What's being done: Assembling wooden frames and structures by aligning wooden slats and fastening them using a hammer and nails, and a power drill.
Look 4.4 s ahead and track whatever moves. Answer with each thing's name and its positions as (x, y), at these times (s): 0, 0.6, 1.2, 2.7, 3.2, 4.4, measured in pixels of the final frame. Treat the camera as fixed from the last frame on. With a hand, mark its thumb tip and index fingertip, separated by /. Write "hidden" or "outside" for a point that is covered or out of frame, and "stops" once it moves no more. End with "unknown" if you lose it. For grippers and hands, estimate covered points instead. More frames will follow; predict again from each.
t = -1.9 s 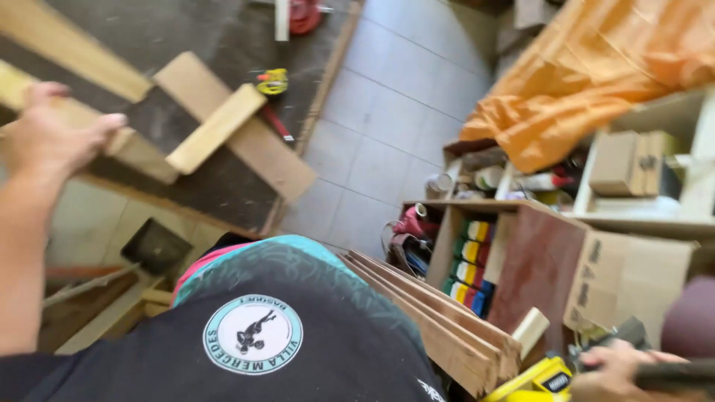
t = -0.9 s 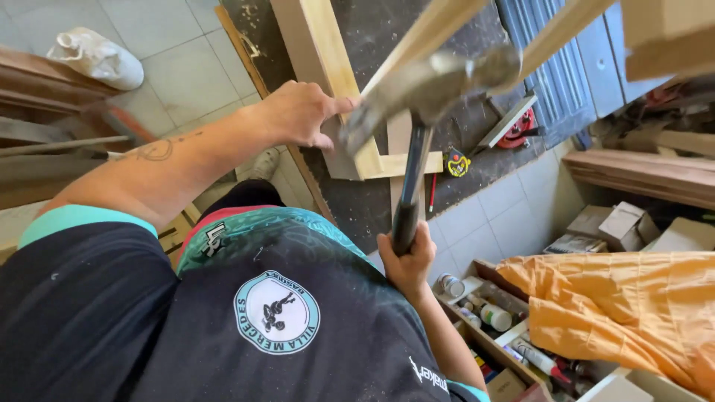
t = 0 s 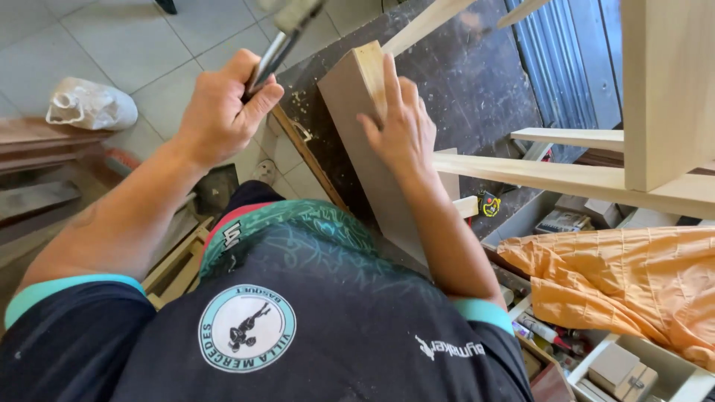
claw hammer with black grip: (269, 60) (303, 52) (311, 40) (276, 26) (320, 28) (278, 21)
shallow wooden drawer box: (380, 151) (373, 139) (372, 140) stops
left hand: (279, 83)/(265, 89) (308, 75)/(272, 73) (310, 62)/(270, 54) (279, 44)/(230, 54) (322, 49)/(285, 39) (300, 41)/(248, 51)
right hand: (364, 121)/(396, 60) (359, 102)/(390, 96) (356, 103)/(385, 95) (353, 101)/(369, 43) (349, 96)/(380, 83) (351, 98)/(366, 42)

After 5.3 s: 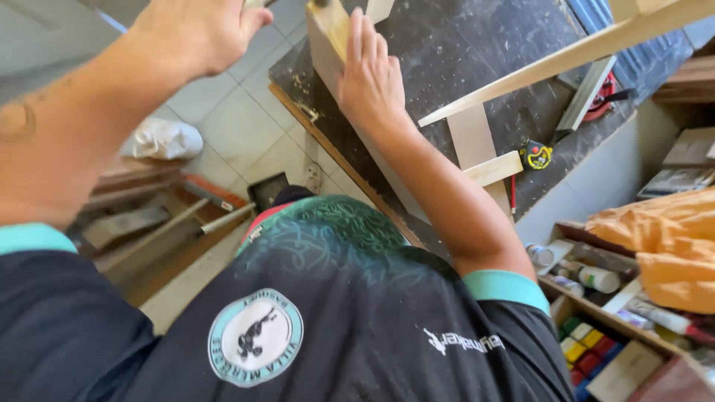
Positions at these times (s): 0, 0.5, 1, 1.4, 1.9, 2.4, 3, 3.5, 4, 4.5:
claw hammer with black grip: hidden hidden hidden (357, 190) (404, 204) (403, 203) (402, 211) (413, 208) (385, 184) (323, 132)
shallow wooden drawer box: (360, 106) (392, 144) (402, 158) (406, 147) (393, 131) (391, 133) (390, 122) (382, 122) (379, 125) (413, 167)
right hand: (346, 80)/(369, 29) (433, 229)/(447, 194) (433, 234)/(466, 220) (425, 206)/(450, 191) (412, 202)/(440, 193) (412, 203)/(440, 194) (413, 202)/(438, 193) (412, 201)/(437, 191) (405, 206)/(427, 187) (419, 212)/(443, 154)

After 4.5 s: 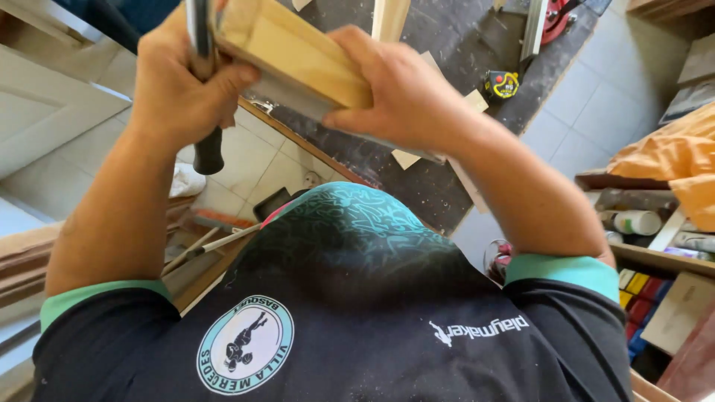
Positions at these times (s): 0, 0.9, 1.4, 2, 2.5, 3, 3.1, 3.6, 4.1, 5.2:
claw hammer with black grip: (201, 54) (162, 44) (98, 56) (117, 108) (159, 65) (171, 50) (172, 49) (177, 56) (228, 76) (394, 168)
shallow wooden drawer box: (313, 78) (285, 67) (283, 70) (300, 115) (298, 108) (286, 98) (281, 90) (285, 79) (340, 102) (350, 113)
left hand: (265, 81)/(244, 37) (180, 10)/(177, 35) (82, 5)/outside (137, 92)/(144, 87) (172, 84)/(159, 90) (170, 62)/(144, 62) (171, 74)/(148, 74) (182, 82)/(159, 85) (231, 95)/(208, 90) (380, 180)/(364, 160)
right hand: (327, 121)/(329, 50) (394, 91)/(367, 87) (312, 77)/(337, 94) (270, 102)/(276, 48) (269, 83)/(277, 30) (263, 81)/(283, 62) (262, 80)/(282, 62) (355, 148)/(340, 94) (430, 185)/(437, 168) (413, 181)/(434, 161)

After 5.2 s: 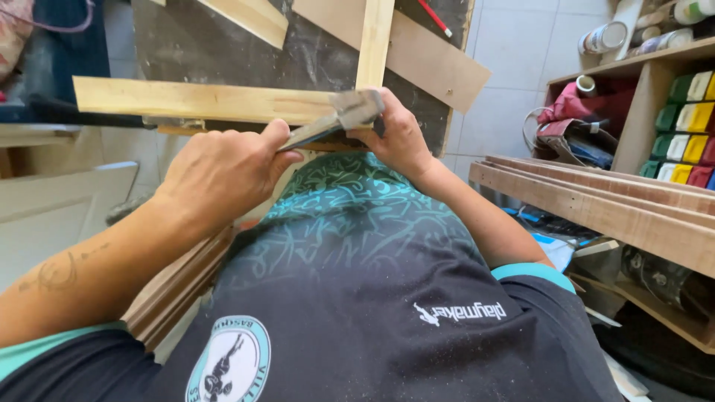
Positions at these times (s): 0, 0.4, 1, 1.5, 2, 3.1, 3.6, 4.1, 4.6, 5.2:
claw hammer with black grip: (302, 136) (300, 139) (288, 136) (196, 106) (303, 54) (422, 50) (415, 61) (410, 59) (406, 63) (404, 60)
shallow wooden drawer box: (223, 104) (226, 109) (223, 108) (224, 102) (187, 112) (232, 110) (235, 152) (260, 54) (292, 40) (309, 37)
left hand: (292, 157)/(266, 145) (290, 157)/(262, 140) (294, 154)/(259, 140) (210, 136)/(199, 142) (313, 67)/(300, 100) (203, 138)/(184, 86) (203, 186)/(189, 168) (228, 159)/(194, 137) (317, 22)/(271, 5) outside
right hand: (349, 129)/(359, 96) (347, 130)/(358, 97) (349, 129)/(364, 99) (362, 128)/(370, 86) (316, 153)/(321, 121) (417, 125)/(427, 117) (412, 123)/(420, 118) (405, 121)/(420, 113) (396, 123)/(418, 111) (344, 101)/(385, 58)

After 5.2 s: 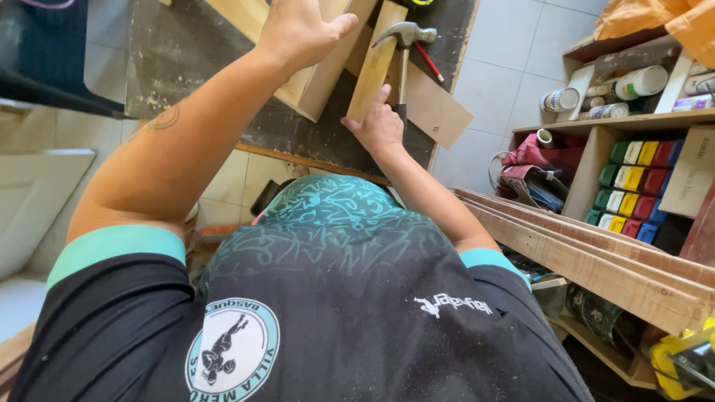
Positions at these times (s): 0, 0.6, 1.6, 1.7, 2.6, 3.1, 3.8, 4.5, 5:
shallow wooden drawer box: (324, 56) (325, 54) (316, 7) stops
short pine slat: (375, 63) (360, 77) (161, 112) (137, 96) (161, 21) (165, 10) outside outside outside
left hand: (357, 17)/outside (322, 68)/(295, 39) (215, 112)/(204, 92) (181, 91)/(178, 83) (181, 7)/(199, 16) (191, 3)/(208, 9) (190, 1)/(204, 8) outside/(195, 6) outside/(190, 5)
right hand: (343, 119)/(386, 86) (350, 134)/(362, 129) (284, 167)/(274, 139) (273, 152)/(270, 129) (256, 122)/(267, 99) (256, 93)/(290, 67) (265, 31)/(277, 21) (268, 40)/(273, 34) (269, 45)/(274, 30)

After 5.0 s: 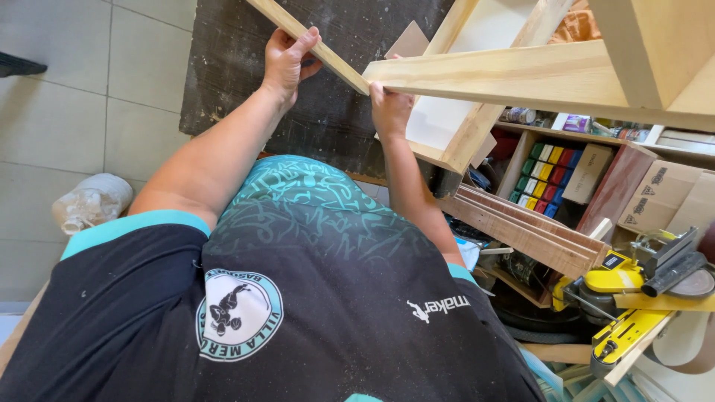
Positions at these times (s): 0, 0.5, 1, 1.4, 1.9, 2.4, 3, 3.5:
shallow wooden drawer box: (469, 103) (469, 103) (469, 103) (469, 103) (469, 103) (469, 103) (486, 106) (487, 119)
short pine slat: (307, 40) (310, 35) (317, 31) (318, 34) (319, 39) (316, 32) (315, 25) (309, 36)
left hand: (313, 32)/(305, 34) (325, 32)/(309, 28) (333, 42)/(318, 35) (325, 39)/(313, 33) (324, 38)/(312, 33) (321, 36)/(308, 31) (311, 24)/(304, 18) (302, 25)/(296, 24)
right hand: (377, 85)/(379, 69) (365, 76)/(392, 54) (367, 73)/(395, 52) (370, 72)/(388, 52) (348, 88)/(386, 53) (344, 94)/(380, 60) (375, 104)/(419, 82) (451, 120)/(471, 117)

